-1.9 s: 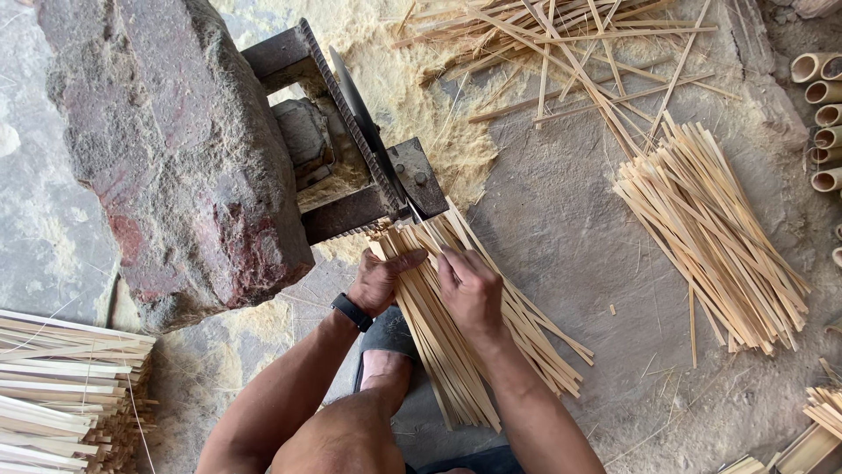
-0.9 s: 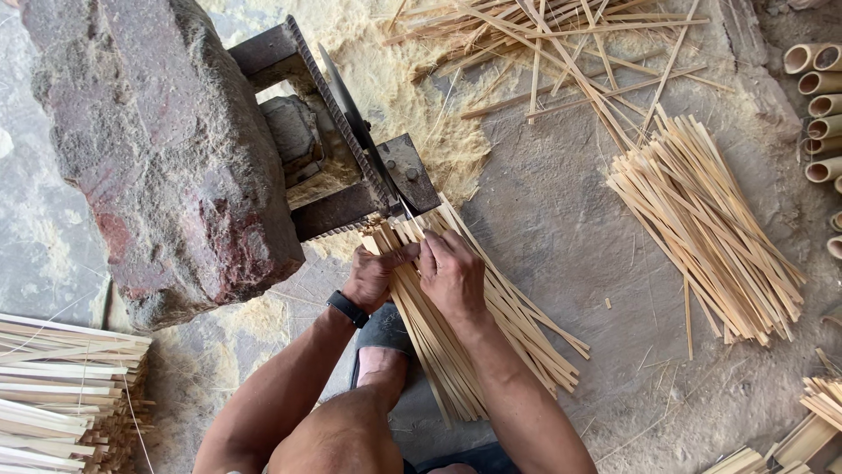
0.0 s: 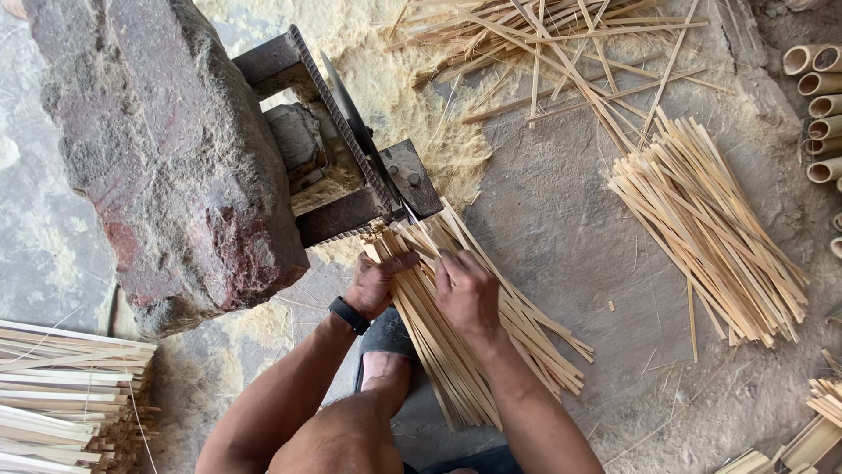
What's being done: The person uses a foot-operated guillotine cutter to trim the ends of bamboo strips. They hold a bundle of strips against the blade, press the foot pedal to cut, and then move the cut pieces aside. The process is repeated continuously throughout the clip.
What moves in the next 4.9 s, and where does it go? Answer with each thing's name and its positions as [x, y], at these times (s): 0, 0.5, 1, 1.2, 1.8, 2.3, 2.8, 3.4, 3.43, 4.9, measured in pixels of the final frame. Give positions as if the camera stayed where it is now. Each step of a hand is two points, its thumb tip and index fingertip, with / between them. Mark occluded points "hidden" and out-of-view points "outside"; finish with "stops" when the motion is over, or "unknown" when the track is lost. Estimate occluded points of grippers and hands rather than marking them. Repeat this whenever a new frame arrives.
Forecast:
right hand: [442, 261]/[444, 252] [444, 281]/[466, 255] [467, 299]/[484, 275] [436, 299]/[437, 299] [428, 247]/[428, 245] [445, 274]/[446, 264] [440, 264]/[439, 250] [443, 278]/[441, 270] [443, 274]/[442, 266] [453, 281]/[449, 273]

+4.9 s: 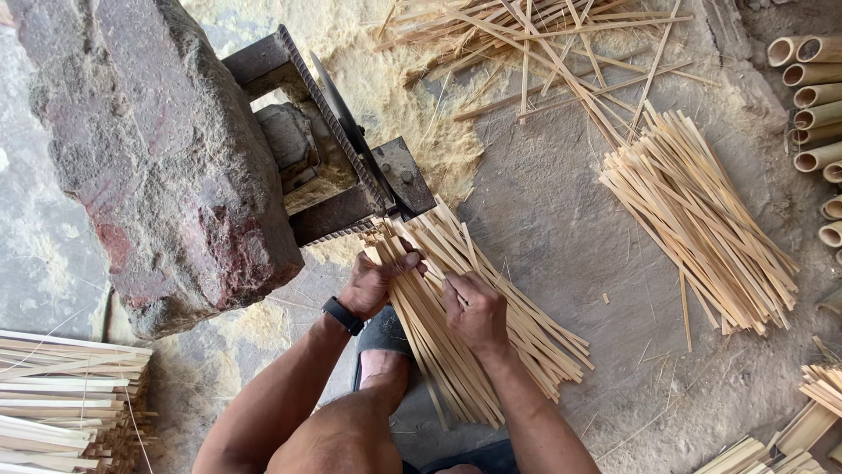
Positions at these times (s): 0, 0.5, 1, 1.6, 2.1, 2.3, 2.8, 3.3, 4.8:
left hand: [410, 259]/[415, 249] [402, 261]/[402, 249] [409, 263]/[413, 250] [407, 267]/[412, 255] [413, 262]/[414, 250] [407, 263]/[409, 250] [409, 264]/[415, 255] [402, 277]/[407, 243] [409, 258]/[411, 249]
right hand: [448, 277]/[445, 270] [419, 241]/[421, 232] [441, 267]/[441, 258] [421, 239]/[421, 232] [439, 279]/[438, 273] [428, 258]/[429, 245] [429, 285]/[430, 283] [427, 247]/[425, 234] [440, 277]/[438, 267]

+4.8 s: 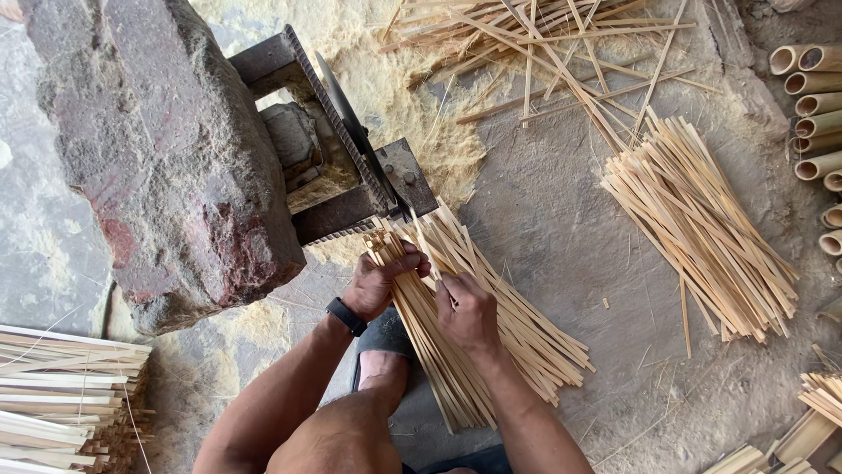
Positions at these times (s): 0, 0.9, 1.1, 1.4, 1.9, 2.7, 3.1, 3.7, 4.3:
right hand: [440, 279]/[439, 269] [446, 271]/[447, 260] [446, 271]/[448, 259] [421, 245]/[425, 233] [441, 264]/[442, 254] [443, 270]/[441, 266] [421, 239]/[422, 236] [441, 259]/[442, 249] [442, 287]/[440, 279]

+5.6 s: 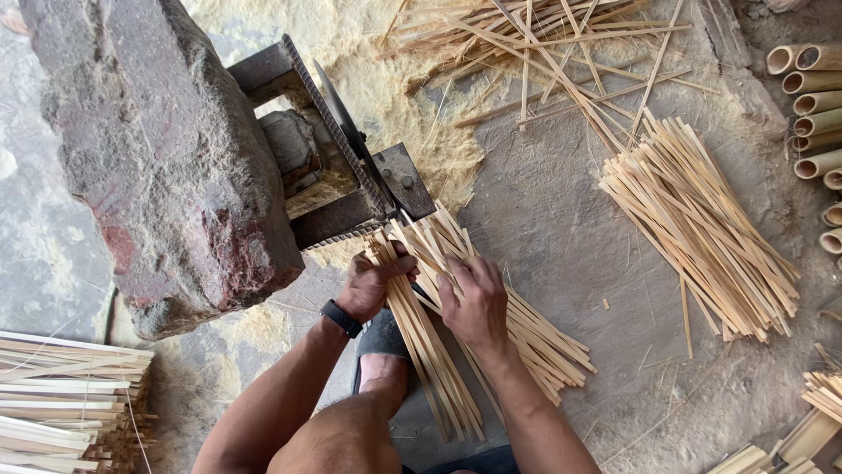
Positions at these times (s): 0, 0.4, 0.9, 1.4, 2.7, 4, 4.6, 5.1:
right hand: [446, 277]/[452, 261] [424, 248]/[423, 245] [444, 285]/[444, 279] [442, 273]/[449, 258] [432, 256]/[431, 252] [436, 259]/[438, 246] [435, 294]/[438, 284] [410, 239]/[411, 238]

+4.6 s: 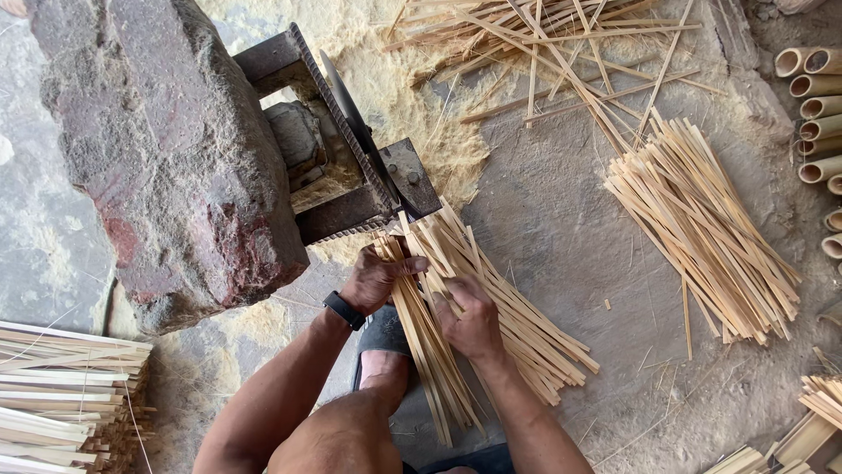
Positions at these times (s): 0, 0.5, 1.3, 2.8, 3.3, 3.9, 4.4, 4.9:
right hand: [438, 292]/[440, 281] [413, 235]/[414, 235] [422, 244]/[423, 229] [443, 261]/[442, 251] [447, 289]/[453, 276] [448, 269]/[451, 256] [422, 240]/[423, 232] [430, 299]/[434, 298]

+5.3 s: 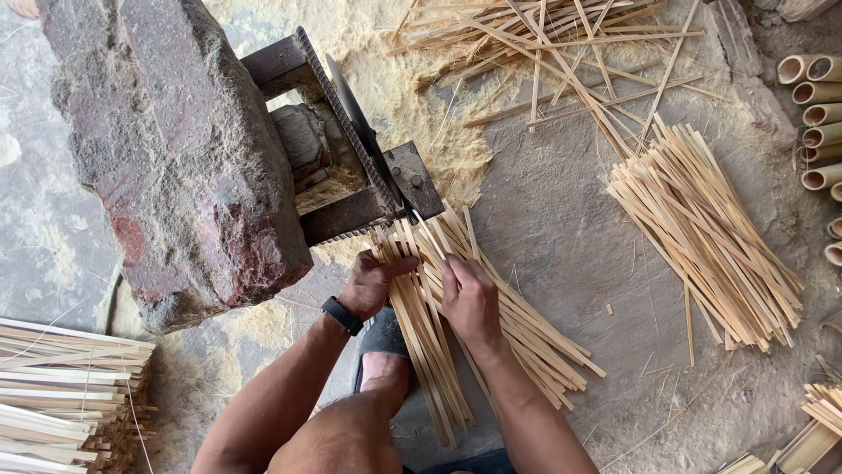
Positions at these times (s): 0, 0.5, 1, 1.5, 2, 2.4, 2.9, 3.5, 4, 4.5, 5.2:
thin bamboo strip: hidden hidden hidden hidden hidden hidden [490, 287] [585, 55] stops
thin bamboo strip: hidden hidden hidden hidden hidden hidden hidden hidden [419, 240] [439, 269] hidden
right hand: [446, 263]/[444, 255] [435, 251]/[436, 251] [431, 249]/[431, 242] [437, 283]/[435, 277] [435, 254]/[438, 243] [450, 288]/[455, 270] [492, 305]/[484, 308] [432, 294]/[441, 298] [424, 234]/[420, 237] [447, 284]/[446, 276] [445, 292]/[445, 282]

